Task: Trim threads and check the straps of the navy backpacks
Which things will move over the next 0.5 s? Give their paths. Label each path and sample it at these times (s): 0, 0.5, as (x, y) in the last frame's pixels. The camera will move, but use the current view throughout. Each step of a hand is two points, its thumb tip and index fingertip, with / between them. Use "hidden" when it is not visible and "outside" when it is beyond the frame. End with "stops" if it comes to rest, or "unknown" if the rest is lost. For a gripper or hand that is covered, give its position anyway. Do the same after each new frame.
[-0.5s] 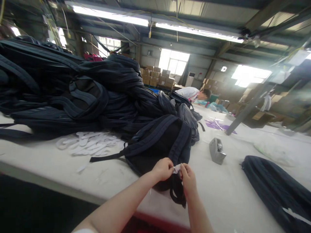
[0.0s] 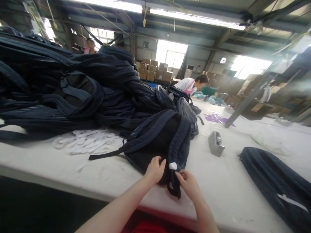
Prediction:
left hand: (163, 160)/(162, 159) (165, 160)/(166, 166)

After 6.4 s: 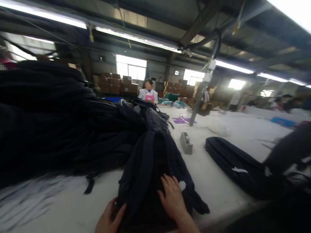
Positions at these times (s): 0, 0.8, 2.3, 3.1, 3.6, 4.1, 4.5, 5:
navy backpack: (155, 186) (168, 183) (162, 189) (153, 196) (157, 192) (166, 190) (167, 187) (168, 186)
right hand: (159, 191)/(160, 179) (153, 198)/(159, 181) outside (164, 176)/(154, 189) (170, 141)/(162, 147) (171, 123)/(166, 132) (173, 128)/(169, 135) (172, 133)/(168, 140)

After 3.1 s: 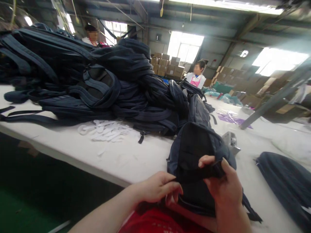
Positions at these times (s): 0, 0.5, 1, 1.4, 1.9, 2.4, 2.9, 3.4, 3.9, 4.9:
navy backpack: (200, 167) (202, 167) (209, 171) (207, 170) (206, 170) (205, 171) (202, 169) (207, 171) (205, 169) (207, 171)
left hand: (180, 184)/(183, 197) (181, 154)/(179, 164) (199, 157)/(196, 169) (197, 163)/(193, 172) (190, 167)/(188, 178) (184, 169)/(185, 177) (183, 175)/(187, 176) (177, 176)/(182, 176) (158, 178)/(154, 186) (188, 175)/(189, 182)
right hand: (218, 159)/(203, 163) (232, 131)/(217, 134) (235, 113)/(223, 121) (230, 121)/(222, 126) (226, 126)/(218, 131) (232, 126)/(222, 133) (247, 167)/(232, 171) (190, 193)/(180, 198) (191, 191)/(178, 195) (197, 193)/(190, 196)

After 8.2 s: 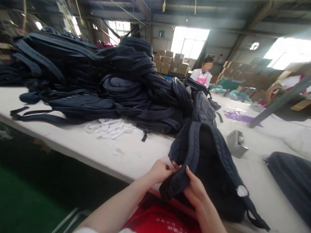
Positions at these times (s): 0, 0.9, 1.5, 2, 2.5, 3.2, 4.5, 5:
navy backpack: (207, 170) (209, 169) (207, 169) (207, 169) (205, 170) (206, 171) (202, 154) (202, 158)
white paper strip: (167, 161) (172, 157) (179, 163) (174, 162) (182, 180) (182, 169) hidden hidden
left hand: (176, 171)/(174, 175) (183, 169)/(182, 172) (181, 167)/(181, 170) (174, 160)/(174, 166) (172, 157)/(172, 164) (176, 159)/(173, 168) unknown
right hand: (185, 166)/(179, 167) (186, 177)/(183, 181) (187, 172)/(184, 171) (174, 159)/(172, 161) (181, 157)/(181, 159) (183, 167)/(179, 168) (171, 159)/(169, 158) unknown

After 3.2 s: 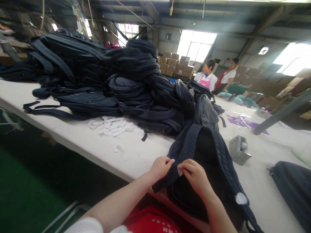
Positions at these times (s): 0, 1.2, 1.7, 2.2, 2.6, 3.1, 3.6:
navy backpack: (204, 175) (201, 157) (201, 161) (202, 166) (207, 174) stops
white paper strip: (180, 170) hidden hidden (175, 169) (178, 170) (177, 165) (175, 162)
right hand: (180, 168)/(177, 170) (170, 160)/(168, 159) unknown

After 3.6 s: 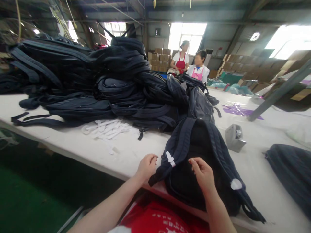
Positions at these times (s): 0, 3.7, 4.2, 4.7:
navy backpack: (202, 166) (200, 158) (193, 165) (194, 164)
left hand: (156, 159)/(159, 161) (188, 159)/(190, 156) unknown
right hand: (190, 160)/(188, 162) (205, 161)/(208, 154) (198, 181)/(198, 174) (213, 171)/(218, 167)

